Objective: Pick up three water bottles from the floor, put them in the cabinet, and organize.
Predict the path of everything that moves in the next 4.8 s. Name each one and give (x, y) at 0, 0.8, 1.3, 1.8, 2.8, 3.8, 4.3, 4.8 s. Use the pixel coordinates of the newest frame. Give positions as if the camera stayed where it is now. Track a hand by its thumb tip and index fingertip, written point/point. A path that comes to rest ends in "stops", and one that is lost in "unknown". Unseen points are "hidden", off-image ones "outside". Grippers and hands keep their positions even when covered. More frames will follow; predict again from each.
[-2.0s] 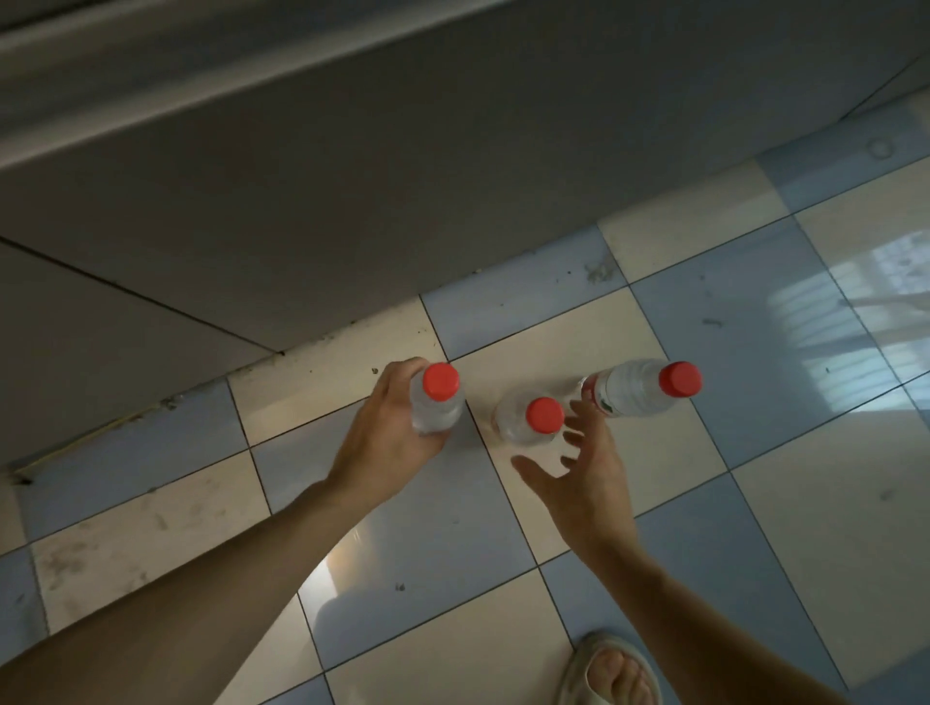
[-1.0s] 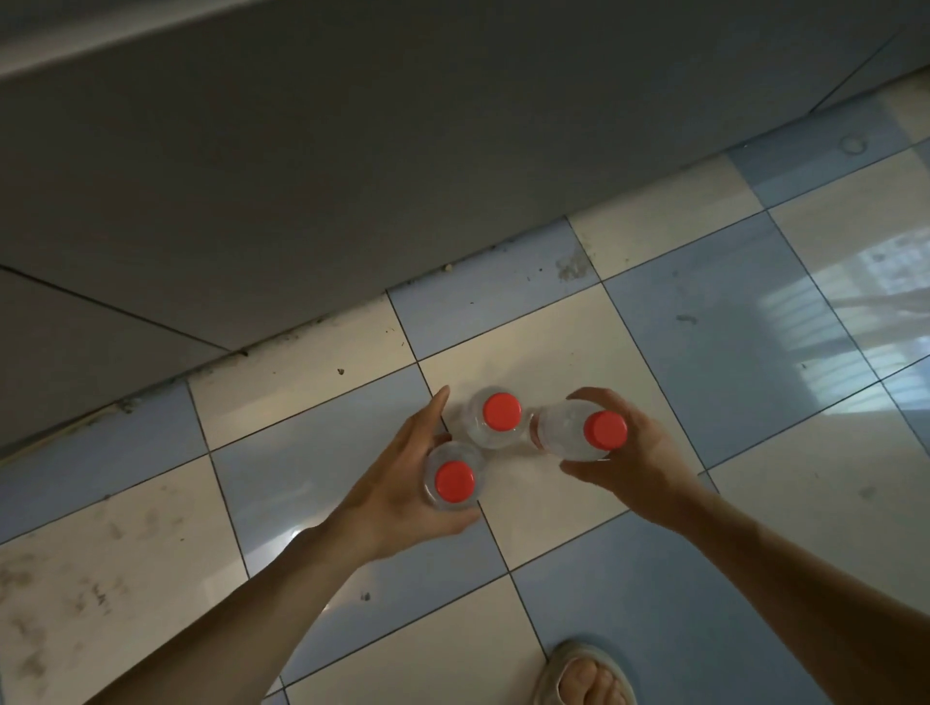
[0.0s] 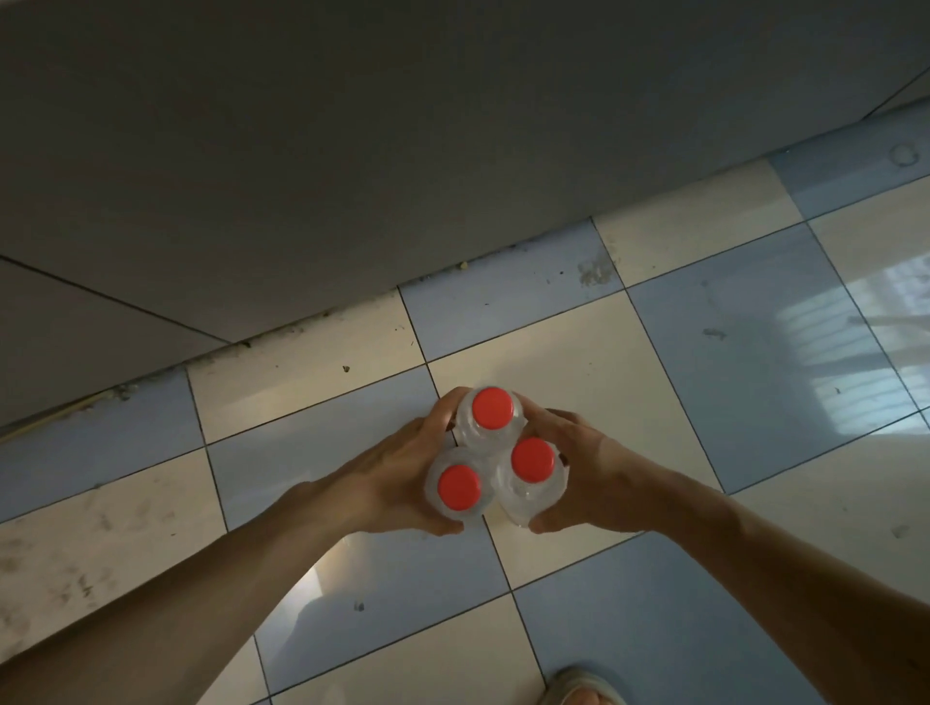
red-capped bottle with red label: (459, 484) (107, 685) hidden hidden hidden hidden hidden hidden
red-capped bottle with red label: (488, 419) (277, 359) hidden hidden hidden hidden hidden hidden
red-capped bottle with red label: (529, 475) (385, 579) hidden hidden hidden hidden hidden hidden
left hand: (475, 522)/(487, 390) outside/(323, 457) unknown
right hand: (528, 521)/(496, 396) (241, 566)/(334, 384) unknown

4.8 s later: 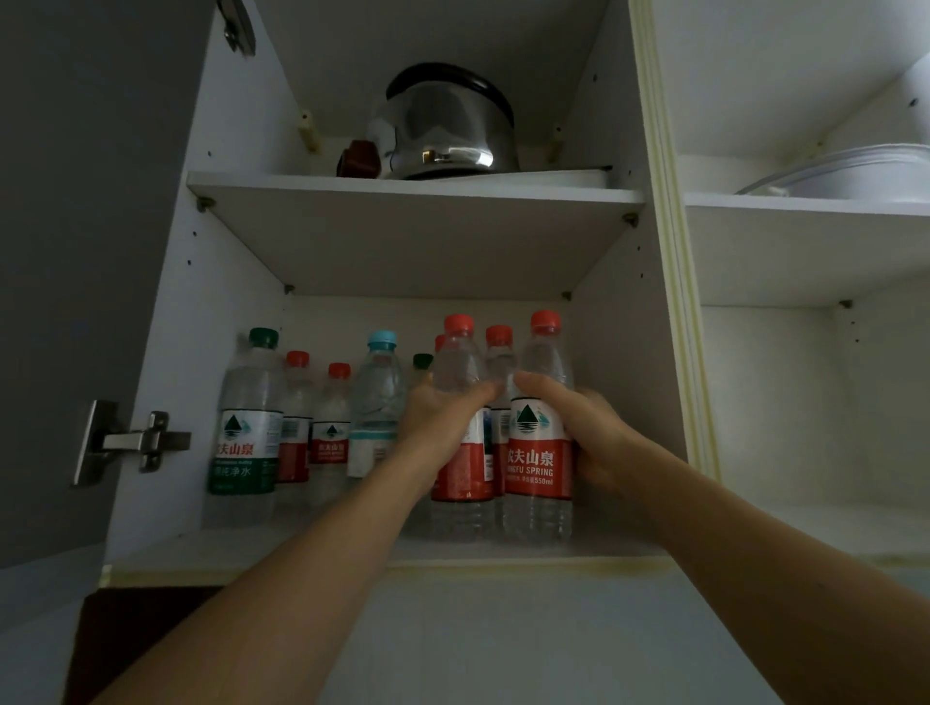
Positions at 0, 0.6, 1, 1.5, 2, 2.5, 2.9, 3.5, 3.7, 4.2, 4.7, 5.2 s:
red-capped bottle with red label: (461, 429) (465, 430) (464, 429) (460, 430) (454, 430) (398, 430) (374, 430) (359, 429) stops
red-capped bottle with red label: (541, 427) (561, 427) (572, 425) (576, 428) (579, 427) (579, 427) (579, 427) (579, 427) (579, 427) (579, 427) (574, 422) (571, 423)
blue-capped bottle: (376, 426) (376, 426) (376, 426) (376, 426) (379, 431) (313, 433) (305, 434) stops
left hand: (501, 376)/(481, 379) (507, 491)/(442, 373) (501, 502)/(448, 382) (461, 482)/(428, 398) (412, 461)/(371, 387) (341, 461)/(294, 379) (337, 460)/(281, 401) (310, 467)/(286, 423) (311, 470)/(290, 423) (407, 416)/(384, 374) (485, 437)/(425, 380) (462, 455)/(410, 393)
right hand: (511, 384)/(516, 399) (524, 390)/(553, 393) (538, 434)/(572, 412) (550, 466)/(588, 397) (429, 461)/(489, 392) (375, 478)/(413, 427) (357, 478)/(388, 433) (343, 473)/(373, 434) (340, 474)/(366, 439) (485, 416)/(497, 361) (507, 466)/(583, 370) (495, 479)/(600, 374)

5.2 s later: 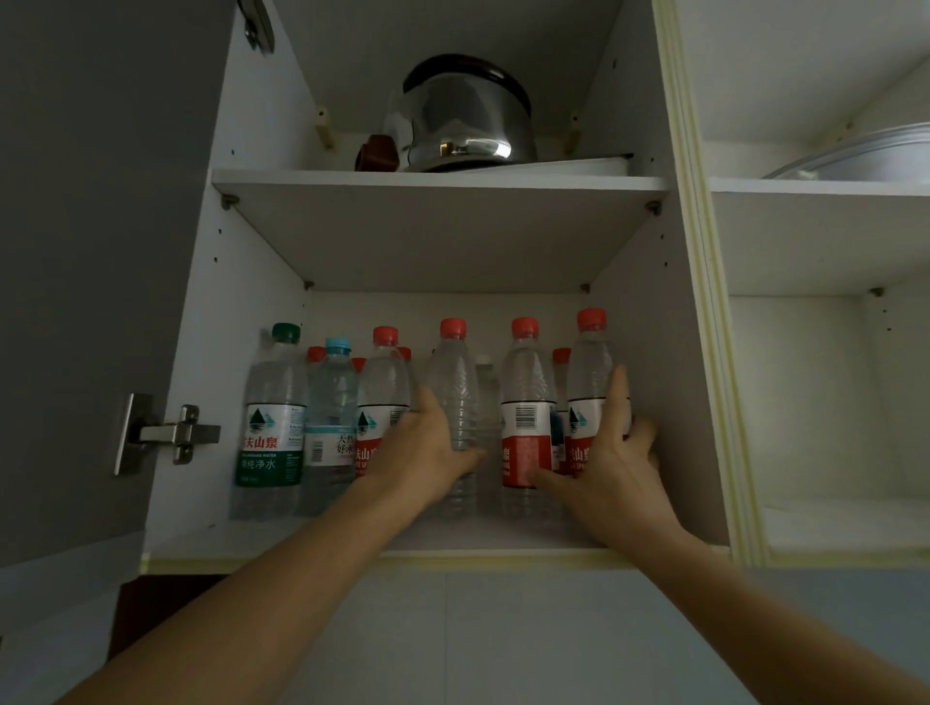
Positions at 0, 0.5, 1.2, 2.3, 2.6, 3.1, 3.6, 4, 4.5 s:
red-capped bottle with red label: (527, 419) (527, 419) (527, 419) (506, 422) (495, 423) (484, 423) stops
red-capped bottle with red label: (594, 414) (598, 416) (631, 417) stops
red-capped bottle without label: (453, 416) (441, 417) (441, 419) (440, 416) (440, 418) (435, 418) (438, 418) (439, 418) (430, 412)
left hand: (484, 448)/(431, 386) (469, 453)/(420, 353) (465, 460)/(422, 355) (464, 498)/(457, 372) (461, 491)/(458, 377) (456, 486)/(452, 379) (454, 490)/(452, 380) (449, 486)/(450, 380) (473, 447)/(452, 379)
right hand: (519, 471)/(624, 364) (572, 452)/(630, 381) (546, 451)/(569, 377) (493, 477)/(512, 430) (481, 479)/(498, 436) (470, 474)/(487, 434) (470, 468)/(488, 430) (467, 463)/(496, 429) (529, 427)/(530, 401)

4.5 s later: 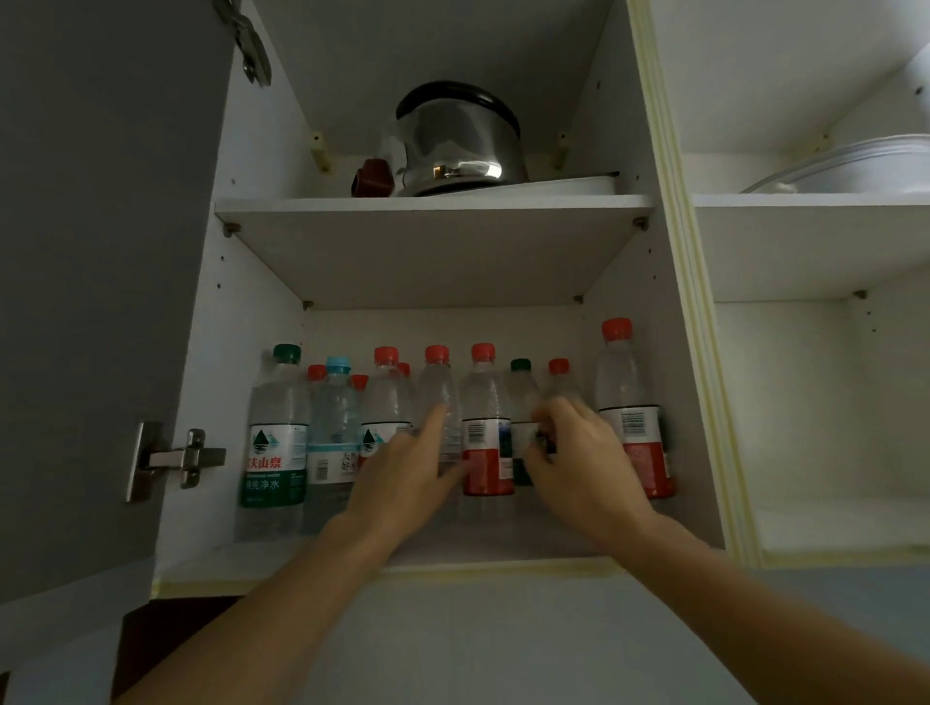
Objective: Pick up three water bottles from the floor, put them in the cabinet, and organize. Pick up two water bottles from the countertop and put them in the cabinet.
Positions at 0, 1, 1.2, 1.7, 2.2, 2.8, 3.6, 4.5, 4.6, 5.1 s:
red-capped bottle with red label: (631, 427) (558, 431) (553, 432) (532, 432) (532, 427) (521, 423) stops
left hand: (473, 461)/(451, 394) (533, 456)/(515, 373) (488, 505)/(488, 388) (490, 502)/(490, 402) (485, 470)/(471, 401) outside outside outside outside outside
right hand: (527, 440)/(528, 414) (548, 466)/(571, 429) (539, 488)/(545, 449) (522, 487)/(523, 459) (544, 462)/(546, 452) outside outside outside outside outside

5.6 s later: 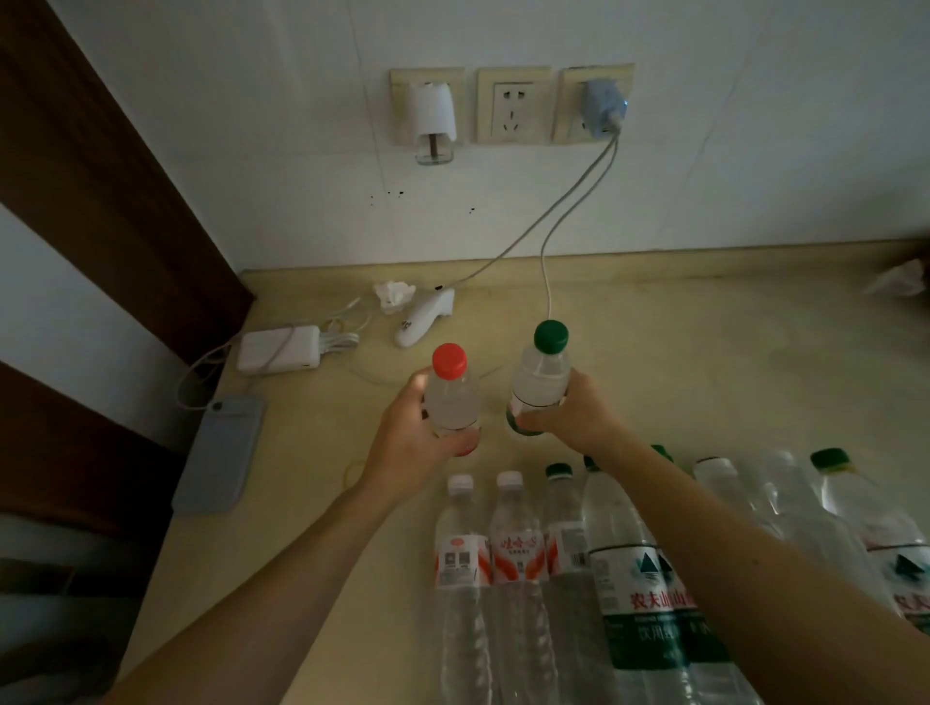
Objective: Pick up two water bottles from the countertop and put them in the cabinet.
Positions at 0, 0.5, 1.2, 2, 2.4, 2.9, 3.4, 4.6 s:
red-capped bottle with red label: (452, 403) (447, 380) hidden hidden hidden hidden hidden hidden
green-capped bottle with green label: (539, 381) (571, 366) hidden hidden hidden hidden hidden hidden
right hand: (518, 424)/(530, 393) (529, 403)/(539, 359) unknown

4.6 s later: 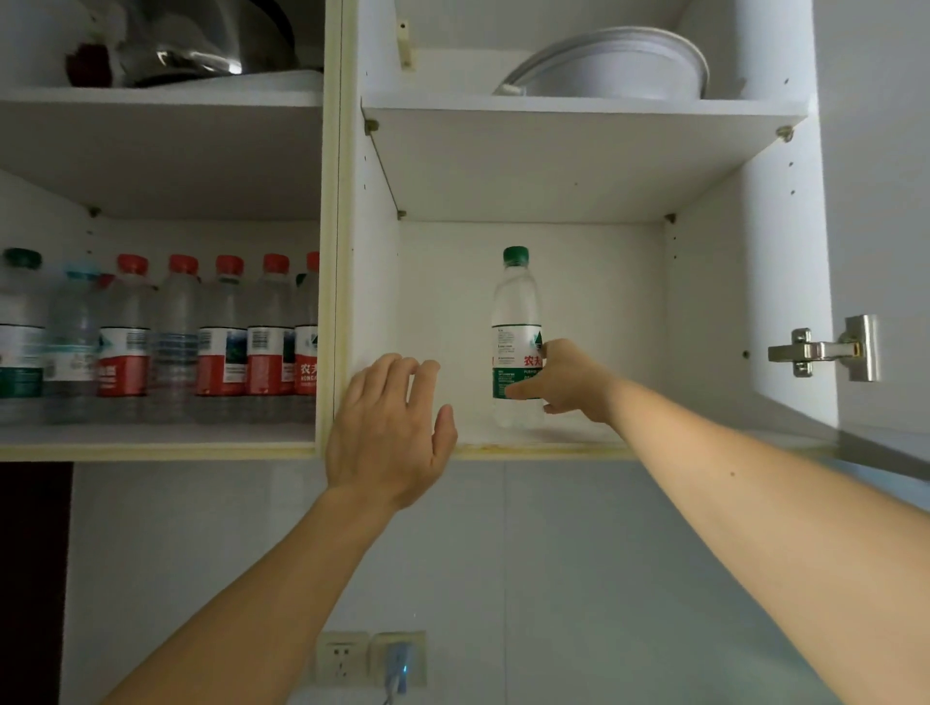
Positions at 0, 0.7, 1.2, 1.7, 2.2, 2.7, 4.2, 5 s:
green-capped bottle with green label: (516, 337) (462, 419) stops
left hand: (439, 404)/(420, 374) outside outside outside outside outside outside outside/(302, 635)
right hand: (510, 396)/(518, 376) outside outside outside outside outside outside outside/(437, 694)

